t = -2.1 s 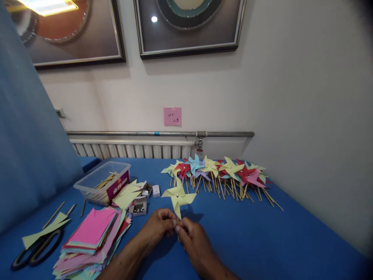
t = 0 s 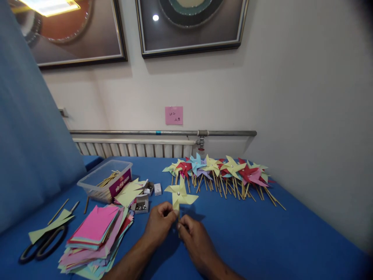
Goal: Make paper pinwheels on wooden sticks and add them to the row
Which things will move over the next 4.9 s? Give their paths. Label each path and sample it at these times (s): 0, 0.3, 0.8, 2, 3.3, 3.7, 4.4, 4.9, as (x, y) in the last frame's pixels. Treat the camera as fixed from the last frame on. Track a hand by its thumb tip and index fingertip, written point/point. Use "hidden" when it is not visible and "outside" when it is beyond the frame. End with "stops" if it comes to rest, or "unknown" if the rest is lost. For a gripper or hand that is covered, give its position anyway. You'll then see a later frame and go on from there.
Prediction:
left hand: (177, 210)/(172, 218) (170, 203)/(166, 209) (162, 195)/(159, 199) (171, 204)/(169, 211) (172, 204)/(168, 210) (176, 209)/(172, 217) (167, 199)/(165, 203) (165, 197)/(165, 205)

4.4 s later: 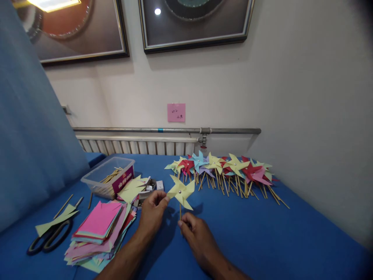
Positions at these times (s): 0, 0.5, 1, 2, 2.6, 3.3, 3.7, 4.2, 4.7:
pale yellow paper pinwheel on a wooden stick: (180, 192) (178, 193) (180, 192) (182, 192) (173, 186) (176, 185) (176, 184) (200, 173) (269, 167)
left hand: (169, 196)/(168, 199) (168, 194)/(167, 202) (180, 206)/(176, 211) (182, 211)/(180, 215) (180, 204)/(176, 209) (184, 209)/(178, 215) (185, 211)/(179, 217) (178, 216)/(178, 221) (178, 218)/(179, 224)
right hand: (179, 220)/(182, 230) (179, 222)/(181, 230) (179, 218)/(181, 227) (181, 220)/(181, 228) (181, 221)/(181, 226) (182, 219)/(182, 226) (183, 219)/(183, 226) (203, 202)/(203, 209) (273, 191)/(272, 196)

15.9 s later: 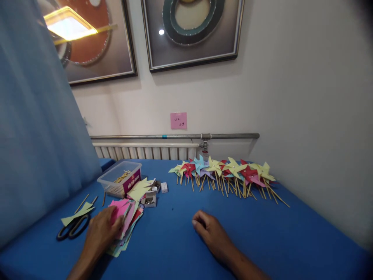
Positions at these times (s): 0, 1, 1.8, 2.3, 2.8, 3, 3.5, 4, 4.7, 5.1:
bright pink paper square: (119, 208) (180, 187) (190, 206) (190, 206) (187, 207) (187, 207) (187, 209) (188, 208) (191, 210) (191, 210)
left hand: (120, 213)/(118, 209) (175, 188)/(179, 189) (184, 198)/(181, 202) (185, 199)/(180, 204) (182, 196)/(179, 202) (182, 196)/(179, 202) (183, 197)/(179, 200) (182, 197)/(179, 201) (182, 203)/(187, 206) (182, 204)/(186, 209)
right hand: (193, 221)/(196, 227) (184, 201)/(181, 198) (193, 197)/(191, 197) (194, 196)/(190, 197) (193, 196)/(189, 197) (190, 198)/(184, 199) (188, 201)/(183, 203) (187, 203)/(184, 206) (187, 202)/(185, 206) (190, 200)/(186, 206)

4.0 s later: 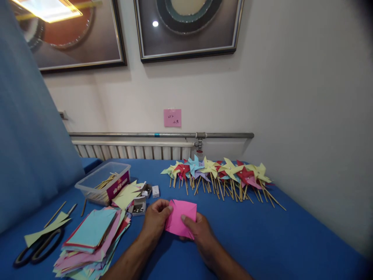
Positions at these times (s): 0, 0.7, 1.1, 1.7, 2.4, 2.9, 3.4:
left hand: (175, 205)/(171, 209) (175, 213)/(180, 216) (175, 214)/(179, 218) (177, 213)/(178, 219) (178, 209)/(176, 217) (180, 216)/(177, 217) (178, 212)/(177, 212)

